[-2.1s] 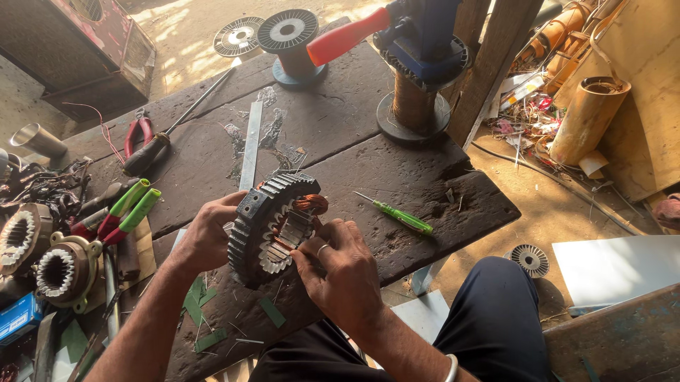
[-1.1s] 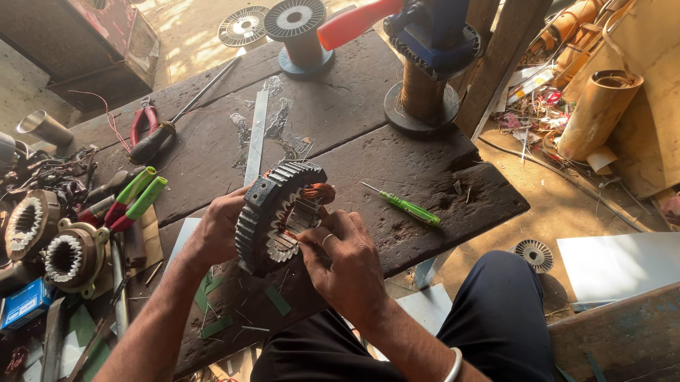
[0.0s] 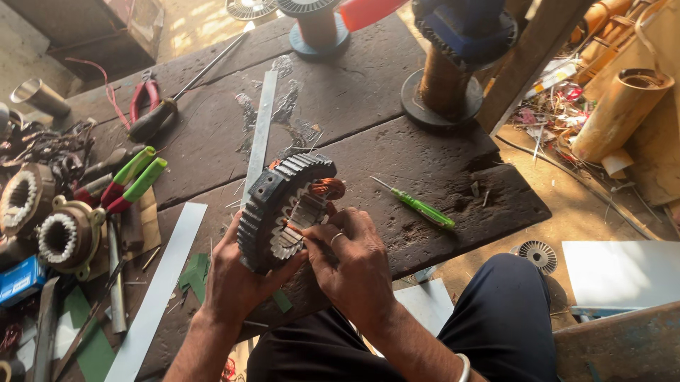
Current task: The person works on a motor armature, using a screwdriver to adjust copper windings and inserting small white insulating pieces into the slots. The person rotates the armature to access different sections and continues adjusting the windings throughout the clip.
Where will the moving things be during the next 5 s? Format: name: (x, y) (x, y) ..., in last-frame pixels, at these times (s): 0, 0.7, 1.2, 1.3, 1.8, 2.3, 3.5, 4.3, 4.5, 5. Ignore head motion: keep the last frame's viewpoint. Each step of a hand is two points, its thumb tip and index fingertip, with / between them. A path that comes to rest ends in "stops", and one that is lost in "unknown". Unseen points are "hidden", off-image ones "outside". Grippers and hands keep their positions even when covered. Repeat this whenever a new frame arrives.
small green screwdriver: (421, 208) (427, 214) (322, 234) (320, 233) (316, 231) (303, 230) (328, 234) (345, 251) (348, 253) (326, 237)
left hand: (302, 253)/(286, 225) (302, 254)/(285, 216) stops
right hand: (307, 243)/(311, 232) (424, 222)/(427, 206) (316, 239)/(313, 222) (314, 239)/(310, 223) (311, 235)/(310, 223) (305, 240)/(308, 231) (317, 238)/(312, 221) (339, 264)/(324, 238) (338, 265)/(329, 243) (316, 243)/(313, 229)

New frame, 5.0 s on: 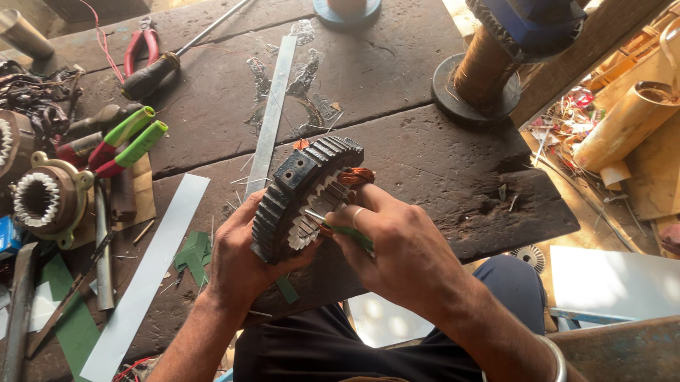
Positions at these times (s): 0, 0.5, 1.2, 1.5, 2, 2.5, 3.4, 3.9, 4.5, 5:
small green screwdriver: (345, 231) (351, 229) (363, 252) (386, 253) (422, 201) (442, 211) stops
left hand: (317, 242)/(301, 205) (318, 242)/(299, 202) (317, 242)/(301, 207) (319, 245)/(300, 209) (317, 247)/(299, 206) (320, 249)/(299, 206) (321, 266)/(300, 212) (315, 268)/(305, 220) (289, 184)/(293, 180) (287, 180)/(293, 182)
right hand: (338, 240)/(335, 223) (342, 237)/(339, 221) (357, 262)/(357, 245) (377, 264)/(370, 245) (401, 208)/(406, 190) (330, 246)/(324, 233) (349, 252)/(327, 244) (348, 258)/(330, 240) (350, 249)/(335, 240) (346, 251)/(332, 239)

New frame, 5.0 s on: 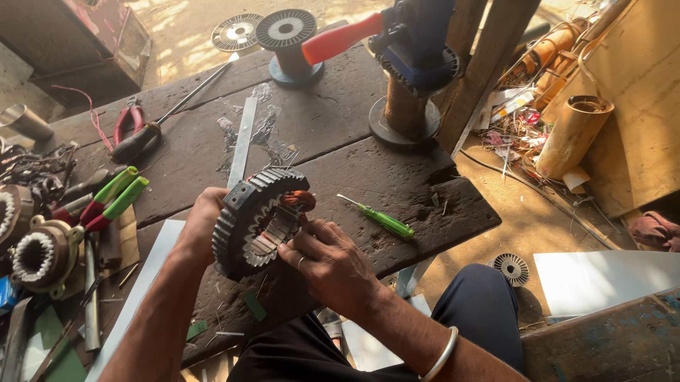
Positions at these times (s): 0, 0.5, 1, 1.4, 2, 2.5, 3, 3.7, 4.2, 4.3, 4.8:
small green screwdriver: (384, 220) (384, 220) (384, 220) (384, 220) (384, 220) (366, 214) (367, 250) (293, 244) (316, 265) (317, 262) (378, 224)
left hand: (251, 209)/(258, 211) (261, 228)/(264, 224) (258, 226)/(261, 229) (253, 223)/(262, 228) (249, 222)/(260, 228) (255, 232)/(261, 236) stops
right hand: (296, 259)/(282, 249) (297, 261)/(280, 249) (302, 259)/(282, 251) (304, 260)/(284, 252) (304, 261)/(282, 251) (348, 223)/(355, 202) (348, 257)/(343, 242) (283, 253)/(284, 242) (305, 271)/(301, 256) (308, 270)/(304, 254) (368, 227)/(366, 211)

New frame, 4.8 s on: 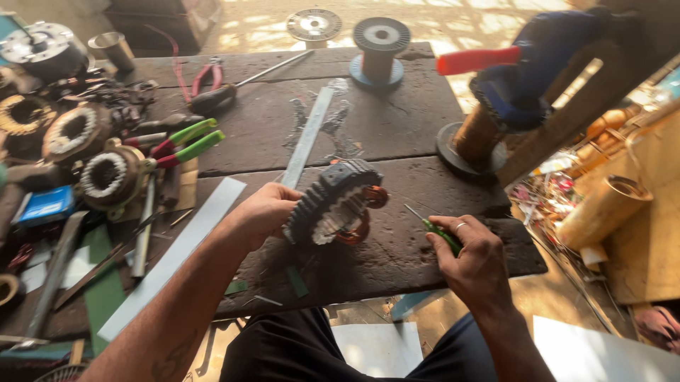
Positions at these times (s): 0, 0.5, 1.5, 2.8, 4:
small green screwdriver: (440, 233) (436, 226) (456, 223) (451, 226) (452, 227)
thin dark metal file: (104, 263) (148, 221) (129, 251) (138, 262) (138, 262)
left hand: (316, 208)/(321, 212) (107, 236)/(117, 225) (72, 299)/(68, 277) (55, 335)/(54, 326) (349, 330)/(357, 292)
right hand: (431, 233)/(432, 218) (438, 233)/(443, 217) (444, 228)/(455, 217) (451, 235)/(458, 225) (375, 332)/(374, 297)

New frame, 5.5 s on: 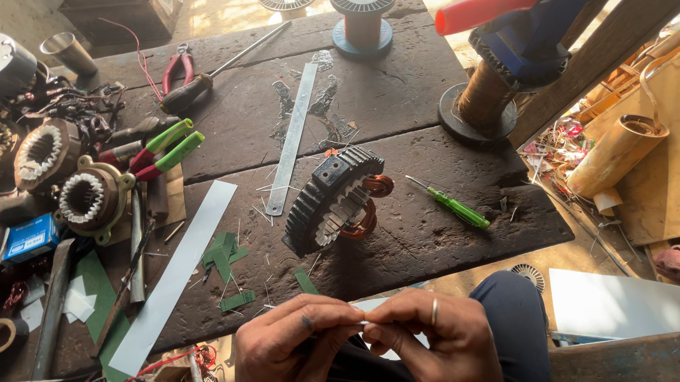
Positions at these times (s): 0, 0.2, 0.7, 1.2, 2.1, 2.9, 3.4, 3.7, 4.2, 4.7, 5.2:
small white insulating piece: (363, 323) (365, 270) (349, 231) (345, 229) (341, 228) (342, 226) (340, 223) (347, 232) (348, 230) (342, 225) (343, 235)
left hand: (356, 325)/(355, 310) (340, 300)/(308, 248) (320, 239)/(312, 204) (326, 230)/(320, 213) (321, 226)/(314, 216) (324, 225)/(314, 217) (323, 225)/(316, 219) (307, 230)/(304, 193) (309, 173)/(324, 182) (309, 171)/(324, 192) (306, 172)/(325, 188)
right hand: (373, 331)/(373, 316) (374, 284)/(377, 274) (355, 237)/(360, 233) (354, 232)/(359, 234) (346, 235)/(351, 227) (347, 234)/(352, 230) (346, 232)/(354, 230) (350, 242)/(360, 230) (352, 239)/(362, 234) (344, 235)/(355, 232) (357, 244)/(362, 238)

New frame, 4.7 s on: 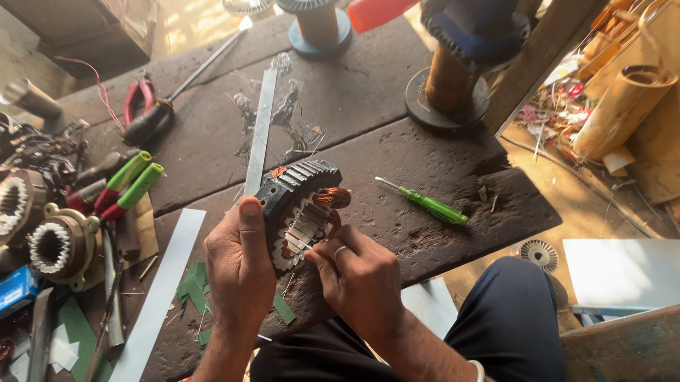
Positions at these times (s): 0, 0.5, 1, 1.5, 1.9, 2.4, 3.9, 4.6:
small white insulating piece: (305, 246) (307, 256) (312, 260) (306, 253) (305, 244) (312, 255) (309, 246) (307, 260)
left hand: (245, 201)/(278, 215) (241, 204)/(277, 211) (243, 205)/(275, 219) (238, 203)/(274, 222) (242, 201)/(279, 221) (235, 198)/(276, 209) (244, 198)/(282, 222) (244, 197)/(273, 228)
right hand: (309, 255)/(319, 251) (325, 263)/(328, 256) (332, 264)/(326, 257) (314, 263)/(323, 256) (314, 254)/(322, 251) (329, 262)/(335, 254) (318, 254)/(326, 251) (317, 271)/(328, 262)

